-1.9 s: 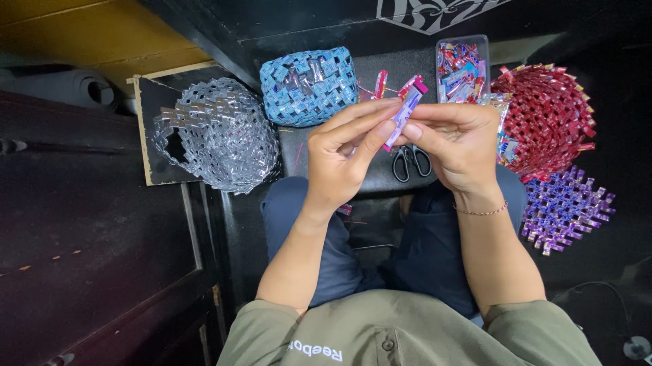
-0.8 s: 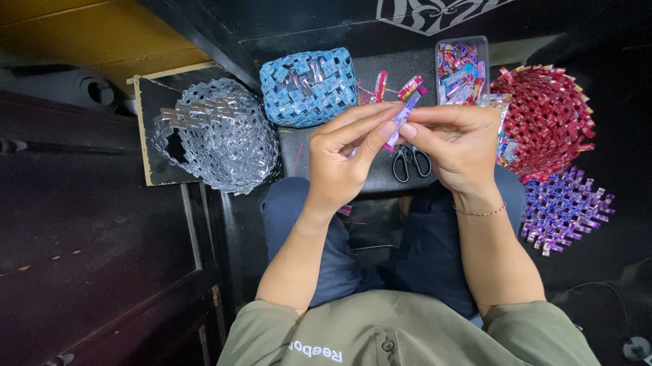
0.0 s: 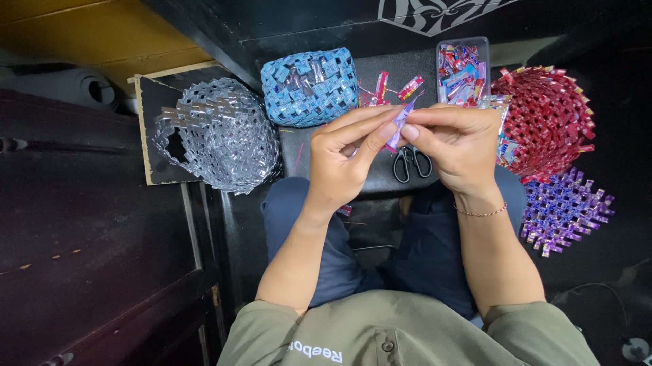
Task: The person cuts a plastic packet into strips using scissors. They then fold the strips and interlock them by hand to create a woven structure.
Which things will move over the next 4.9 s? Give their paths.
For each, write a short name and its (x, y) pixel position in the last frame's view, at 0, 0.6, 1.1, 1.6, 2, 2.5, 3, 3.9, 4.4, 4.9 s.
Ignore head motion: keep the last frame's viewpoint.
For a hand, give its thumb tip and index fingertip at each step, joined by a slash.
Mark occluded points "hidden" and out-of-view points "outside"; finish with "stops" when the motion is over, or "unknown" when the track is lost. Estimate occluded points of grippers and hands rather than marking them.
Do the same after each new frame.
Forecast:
pink and purple plastic packet piece with silver lining: (400, 125) (400, 127) (401, 128) (400, 129) (400, 130) (401, 130) (407, 120) (410, 98) (391, 108) (374, 107)
left hand: (396, 127)/(402, 111) (397, 128)/(402, 110) (397, 129)/(403, 113) (397, 129)/(404, 112) (399, 129)/(404, 111) (399, 130)/(404, 112) (400, 127)/(407, 112) (405, 128)/(407, 95) (385, 121)/(390, 107) (373, 116)/(380, 88)
right hand: (400, 133)/(409, 115) (407, 131)/(411, 113) (409, 130)/(413, 112) (410, 130)/(413, 113) (412, 129)/(416, 111) (412, 125)/(416, 107) (410, 122)/(416, 105) (409, 110)/(412, 107) (388, 110)/(390, 117) (377, 115)/(378, 120)

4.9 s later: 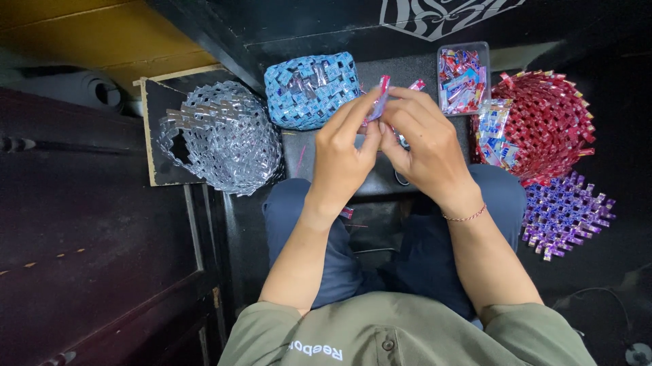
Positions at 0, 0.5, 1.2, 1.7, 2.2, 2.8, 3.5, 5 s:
pink and purple plastic packet piece with silver lining: (377, 108) (374, 111) (386, 120) (393, 114) (391, 109) (390, 116) (391, 117) (386, 124)
left hand: (375, 117)/(383, 89) (370, 120)/(380, 81) (383, 119)/(379, 93) (386, 121)/(384, 97) (377, 115)/(386, 102) (371, 122)/(375, 124) (380, 126)/(364, 98) (378, 123)/(376, 101)
right hand: (380, 115)/(381, 120) (390, 118)/(387, 124) (409, 117)/(398, 112) (405, 117)/(404, 104) (398, 107)/(409, 83) (398, 109)/(417, 102) (399, 110)/(420, 92) (389, 135)/(389, 129)

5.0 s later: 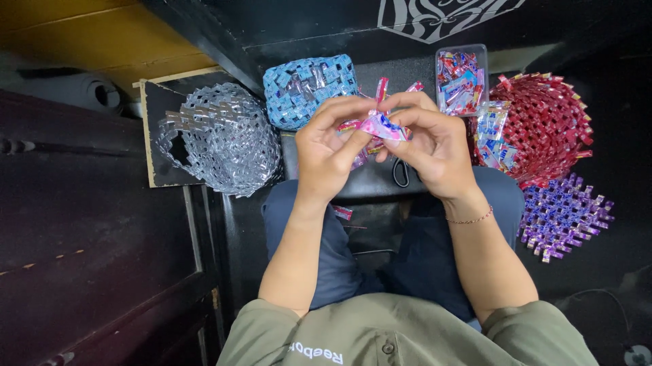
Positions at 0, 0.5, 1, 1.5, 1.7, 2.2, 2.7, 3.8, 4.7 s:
pink and purple plastic packet piece with silver lining: (382, 126) (386, 139) (384, 130) (389, 131) (387, 130) (375, 140) (391, 107) (391, 117) (378, 122)
left hand: (375, 125)/(372, 103) (379, 134)/(383, 125) (376, 119)/(385, 126) (374, 118)/(384, 132) (371, 116)/(379, 132) (365, 115)/(369, 135) (371, 115)/(383, 97) (386, 126)/(383, 111) (358, 122)/(363, 131)
right hand: (385, 136)/(386, 131) (392, 146)/(384, 157) (397, 118)/(393, 111) (403, 118)/(390, 134) (401, 117)/(392, 135) (388, 141)/(385, 145) (399, 123)/(396, 112) (397, 126)/(407, 116) (396, 120)/(390, 127)

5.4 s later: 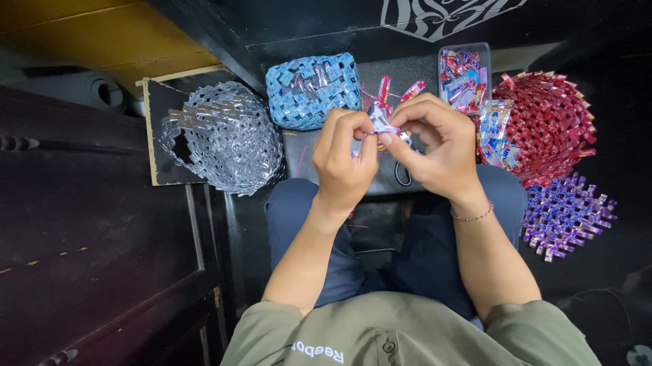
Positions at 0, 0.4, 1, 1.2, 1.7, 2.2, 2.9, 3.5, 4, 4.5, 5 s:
pink and purple plastic packet piece with silver lining: (383, 124) (389, 125) (395, 115) (404, 111) (385, 135) (393, 130) (383, 129) (384, 131) (398, 129) (384, 112) (378, 106)
left hand: (370, 116)/(373, 131) (369, 119)/(388, 141) (382, 113)/(396, 93) (409, 136)/(393, 90) (389, 125)/(386, 118) (386, 120)/(381, 130) (378, 113)/(373, 120) (381, 113)/(375, 121) (378, 129)/(392, 110) (381, 118)/(373, 100) (369, 107)/(361, 97)
right hand: (382, 130)/(391, 124) (401, 122)/(408, 123) (423, 104)/(408, 115) (416, 103)/(426, 105) (398, 126)/(402, 134) (406, 118)/(413, 148) (400, 117)/(400, 133) (388, 123)/(394, 111) (389, 118)/(396, 110) (393, 115)/(409, 105) (391, 111)/(382, 120)

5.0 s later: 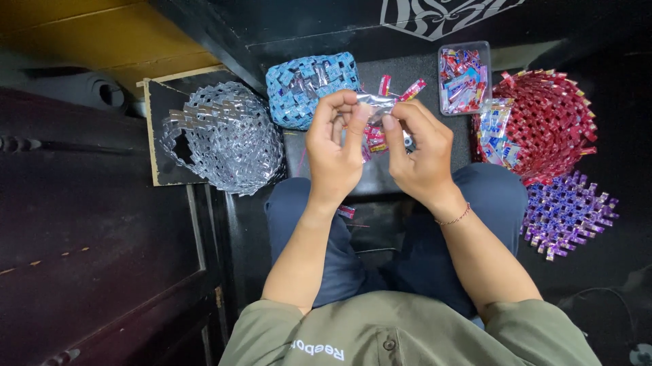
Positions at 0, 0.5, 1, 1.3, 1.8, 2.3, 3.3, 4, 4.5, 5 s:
pink and purple plastic packet piece with silver lining: (376, 106) (397, 102) (399, 101) (390, 108) (403, 121) (391, 115) (388, 111) (388, 102) (387, 109) (385, 112)
left hand: (367, 107)/(360, 97) (385, 115)/(381, 98) (390, 114)/(391, 102) (376, 113)/(382, 111) (388, 129)/(393, 127) (405, 147)/(386, 114) (391, 130)/(379, 95) (370, 113)/(375, 87) (363, 111)/(368, 91) (364, 113)/(362, 100)
right hand: (389, 111)/(380, 120) (417, 100)/(400, 105) (416, 100)/(413, 101) (415, 102)/(424, 78) (407, 105)/(415, 101) (409, 106)/(408, 100) (415, 103)/(412, 105) (404, 108)/(410, 97) (404, 107)/(404, 90) (403, 101)/(409, 95)

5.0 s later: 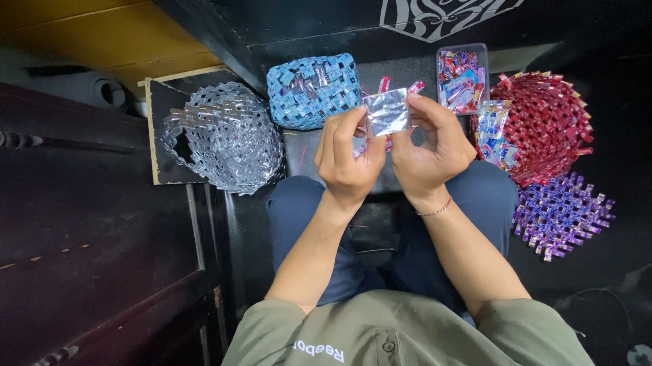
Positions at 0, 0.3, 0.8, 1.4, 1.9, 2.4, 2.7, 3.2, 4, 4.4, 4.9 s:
pink and purple plastic packet piece with silver lining: (387, 112) (386, 112) (389, 113) (391, 125) (393, 148) (399, 152) (403, 151) (399, 133) (404, 124) (391, 115) (396, 102)
left hand: (366, 113)/(365, 100) (371, 107)/(361, 103) (377, 116)/(367, 96) (389, 134)/(386, 113) (390, 169)/(387, 141) (395, 188)/(390, 153) (395, 174)/(391, 153) (371, 126)/(384, 129) (378, 126)/(389, 128) (374, 119)/(383, 119) (385, 119)/(398, 113)
right hand: (405, 101)/(411, 95) (400, 102)/(411, 100) (406, 104)/(408, 88) (392, 126)/(398, 125) (393, 166)/(402, 148) (406, 165)/(403, 154) (425, 167)/(414, 153) (420, 121)/(414, 139) (431, 97)/(410, 126) (419, 98)/(395, 85) (412, 108)/(419, 87)

